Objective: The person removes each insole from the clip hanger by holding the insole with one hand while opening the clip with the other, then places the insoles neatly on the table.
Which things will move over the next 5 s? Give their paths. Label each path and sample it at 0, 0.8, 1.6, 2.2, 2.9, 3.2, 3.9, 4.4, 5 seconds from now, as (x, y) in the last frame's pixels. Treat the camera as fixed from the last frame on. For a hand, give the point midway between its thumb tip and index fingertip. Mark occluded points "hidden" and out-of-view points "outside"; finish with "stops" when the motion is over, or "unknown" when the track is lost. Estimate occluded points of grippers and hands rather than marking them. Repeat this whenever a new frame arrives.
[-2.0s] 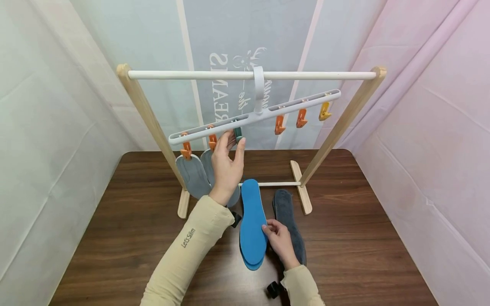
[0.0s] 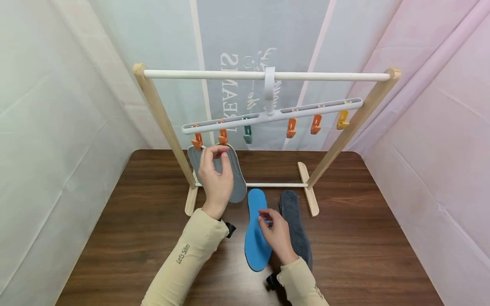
light gray insole: (236, 176) (236, 176) (227, 176) (228, 185) (229, 188) (229, 190) (231, 195) (231, 204) (232, 212)
left hand: (228, 150) (216, 143) (217, 140) (224, 136) (229, 135) stops
right hand: (262, 216) (244, 183) (239, 182) (238, 188) (240, 193) (240, 195) (242, 202) (242, 210) (243, 217)

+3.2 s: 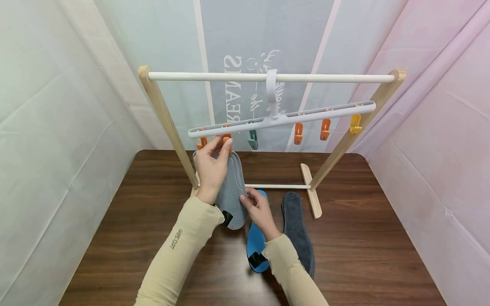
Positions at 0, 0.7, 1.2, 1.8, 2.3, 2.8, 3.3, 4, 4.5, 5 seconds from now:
light gray insole: (232, 191) (233, 197) (234, 206) (234, 213) (231, 224) (228, 232) stops
left hand: (232, 135) (232, 135) (232, 137) (231, 137) (230, 136) (228, 139) (227, 140) (221, 146) (208, 150) (189, 150)
right hand: (242, 196) (244, 203) (245, 211) (246, 218) (240, 228) (237, 234) (236, 233) (238, 232) (234, 218) (223, 197)

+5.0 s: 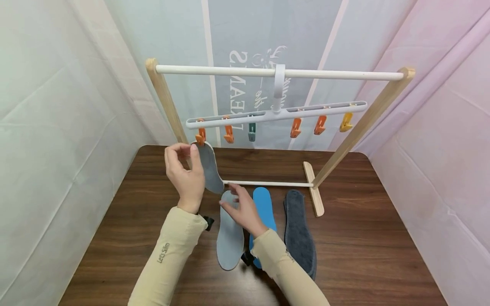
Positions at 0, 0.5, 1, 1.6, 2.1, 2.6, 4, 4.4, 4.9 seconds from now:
light gray insole: (210, 168) (206, 166) (206, 172) (205, 179) (206, 182) (208, 184) (216, 196) (220, 202) (223, 214)
left hand: (194, 146) (188, 143) (189, 139) (202, 141) (204, 142) (204, 139) (202, 137) (204, 140) (201, 138)
right hand: (227, 193) (217, 175) (216, 183) (214, 189) (214, 192) (213, 195) (223, 209) (227, 214) (233, 226)

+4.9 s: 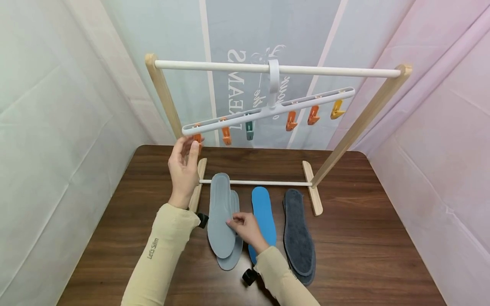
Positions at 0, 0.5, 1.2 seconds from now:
light gray insole: (220, 215) (225, 224) (226, 227)

